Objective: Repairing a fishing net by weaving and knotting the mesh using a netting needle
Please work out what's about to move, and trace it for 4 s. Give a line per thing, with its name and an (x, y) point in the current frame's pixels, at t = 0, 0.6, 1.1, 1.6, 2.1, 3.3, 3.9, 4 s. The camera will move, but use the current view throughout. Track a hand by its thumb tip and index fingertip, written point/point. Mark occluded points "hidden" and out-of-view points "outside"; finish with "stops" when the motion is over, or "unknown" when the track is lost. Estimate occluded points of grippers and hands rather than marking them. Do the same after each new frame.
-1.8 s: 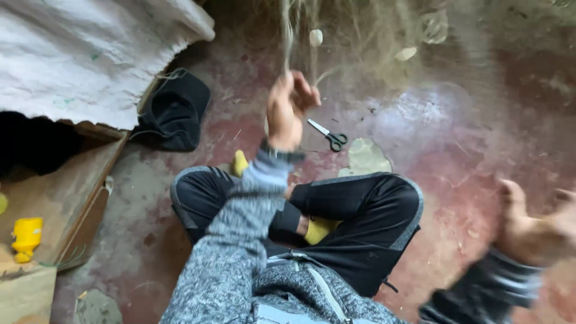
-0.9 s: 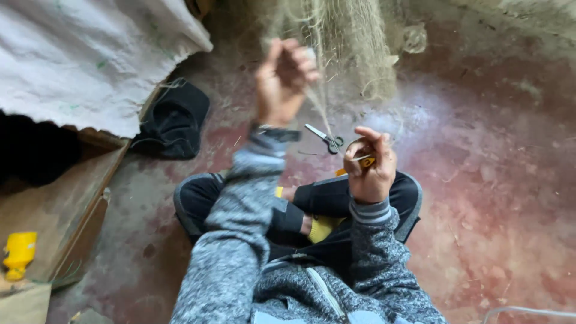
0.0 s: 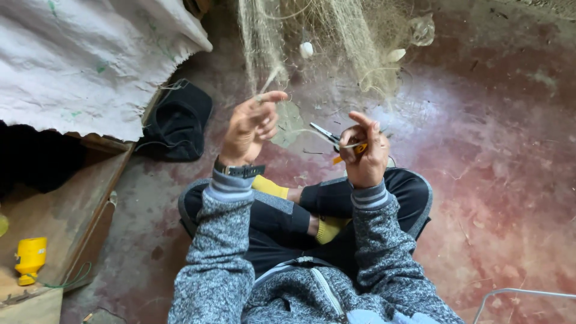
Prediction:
pale mesh fishing net: (324, 50) (315, 50) (311, 53) (306, 56) (292, 65) (290, 62) (295, 31) (294, 27)
orange netting needle: (355, 150) (335, 166) (321, 175) (312, 183) (310, 186) (355, 166) (291, 141) (285, 123)
left hand: (269, 104)/(280, 99) (238, 99)/(240, 111) (253, 114)/(256, 101) (241, 110)/(241, 117) (245, 123)/(249, 117) (200, 103)/(209, 114) (243, 88)/(253, 96) (244, 88)/(253, 96)
right hand: (379, 124)/(354, 112) (343, 141)/(321, 132) (324, 153)/(302, 147) (314, 159)/(291, 156) (313, 161)/(290, 157) (371, 143)/(345, 137) (320, 115)/(275, 124) (321, 103)/(269, 107)

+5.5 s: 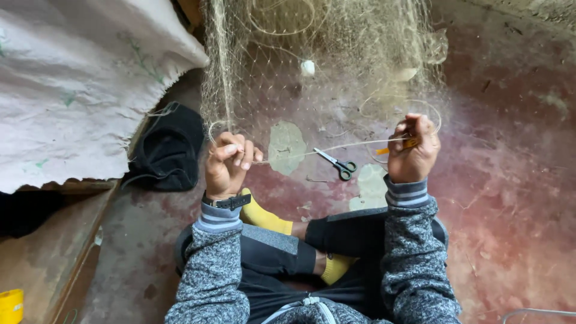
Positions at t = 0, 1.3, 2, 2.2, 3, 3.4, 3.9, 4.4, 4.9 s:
pale mesh fishing net: (324, 63) (328, 61) (314, 64) (314, 66) (313, 58) (324, 60) (333, 59) (315, 64) (321, 65)
orange netting needle: (403, 145) (405, 151) (305, 183) (325, 179) (387, 156) (412, 152) (419, 152) (369, 151) (343, 172)
left hand: (235, 148)/(240, 152) (225, 135)/(231, 135) (274, 158)/(287, 159) (267, 153)/(280, 144) (216, 147)/(220, 155) (227, 155)/(224, 165) (258, 157)/(265, 145) (268, 159)/(276, 162) (277, 166)/(286, 168)
right hand: (423, 117)/(411, 117) (438, 126)/(420, 114) (309, 169)/(284, 150) (328, 159)/(312, 150) (405, 135)/(393, 131) (439, 129)/(432, 122) (451, 127)/(444, 119) (384, 120)/(366, 113) (340, 150)/(342, 149)

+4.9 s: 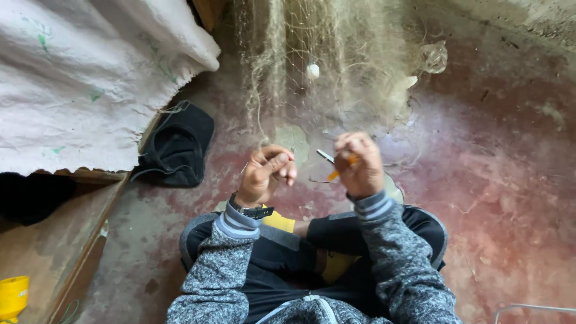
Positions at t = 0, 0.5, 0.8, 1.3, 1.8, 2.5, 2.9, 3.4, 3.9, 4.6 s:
pale mesh fishing net: (328, 61) (330, 60) (330, 56) (338, 58) (340, 59) (327, 61) (321, 59) (324, 59) (326, 60) (331, 61)
orange netting needle: (347, 164) (374, 151) (388, 147) (405, 145) (403, 145) (330, 170) (354, 159) (385, 152) (398, 150) (408, 149)
left hand: (285, 155)/(292, 158) (254, 136)/(266, 128) (239, 133)/(245, 126) (233, 138)/(251, 131) (256, 149)/(262, 152) (294, 164)/(300, 165) (233, 139)/(242, 144) (252, 147)/(271, 126) (265, 149)/(268, 148) (238, 136)/(238, 148)
right hand: (344, 142)/(346, 142) (385, 126)/(386, 123) (400, 121)/(401, 119) (420, 117)/(421, 116) (418, 117)/(416, 115) (353, 145)/(317, 145) (362, 133)/(355, 132) (397, 126)/(392, 124) (416, 125)/(409, 125) (430, 126)/(426, 126)

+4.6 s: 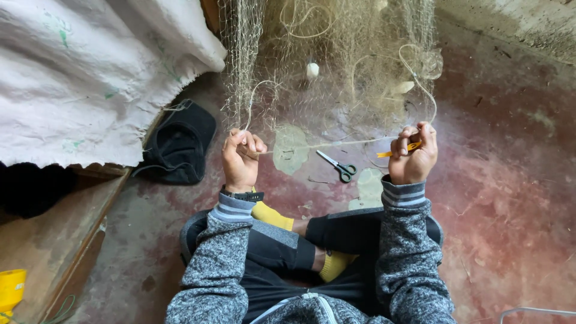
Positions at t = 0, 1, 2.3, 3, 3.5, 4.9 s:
pale mesh fishing net: (333, 61) (335, 65) (334, 65) (345, 70) (339, 66) (337, 65)
orange netting needle: (405, 148) (403, 149) (375, 158) (408, 156) (395, 153) (355, 172)
left hand: (242, 131)/(242, 143) (264, 145)/(270, 134) (271, 150)/(273, 156) (257, 145)/(260, 153) (272, 152)/(276, 159) (257, 152)/(256, 163)
right hand: (426, 126)/(422, 126) (425, 125)/(421, 125) (390, 135)/(380, 138) (438, 134)/(430, 132) (406, 127)/(397, 124) (363, 138)/(362, 141)

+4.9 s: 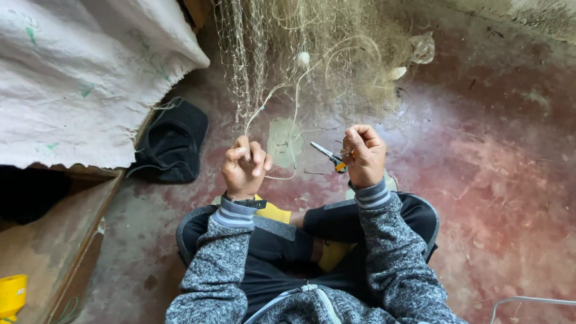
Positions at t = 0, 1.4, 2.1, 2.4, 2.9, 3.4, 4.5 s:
pale mesh fishing net: (320, 56) (323, 53) (317, 53) (313, 55) (316, 52) (305, 57) (307, 55)
orange netting needle: (344, 164) (384, 146) (292, 169) (314, 174) (369, 167) (309, 158) (370, 146)
left hand: (244, 149)/(244, 160) (232, 137)/(240, 138) (262, 143)/(247, 125) (267, 125)/(257, 110) (237, 114)/(242, 106) (248, 137)/(267, 126) (233, 130)/(239, 113)
right hand: (350, 129)/(349, 132) (393, 119)/(391, 121) (296, 145)/(276, 132) (329, 151)/(292, 149) (399, 145)/(366, 136) (315, 136)/(280, 128) (384, 122)/(387, 101)

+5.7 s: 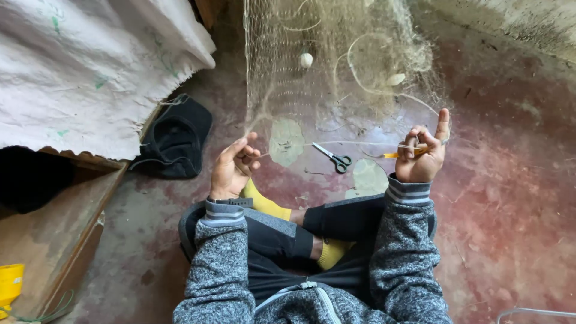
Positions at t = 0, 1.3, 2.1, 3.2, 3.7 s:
pale mesh fishing net: (333, 59) (318, 57) (335, 55) (346, 59) (336, 59)
orange netting needle: (407, 153) hidden (375, 158) (389, 153) (333, 175)
left hand: (244, 141)/(252, 134) (280, 150)/(279, 140) (246, 125)/(252, 126) (276, 149)/(282, 147) (298, 159)/(302, 154)
right hand: (427, 135)/(447, 112) (319, 163)/(303, 144) (400, 133)/(377, 124) (418, 131)/(398, 117) (334, 152)/(318, 160)

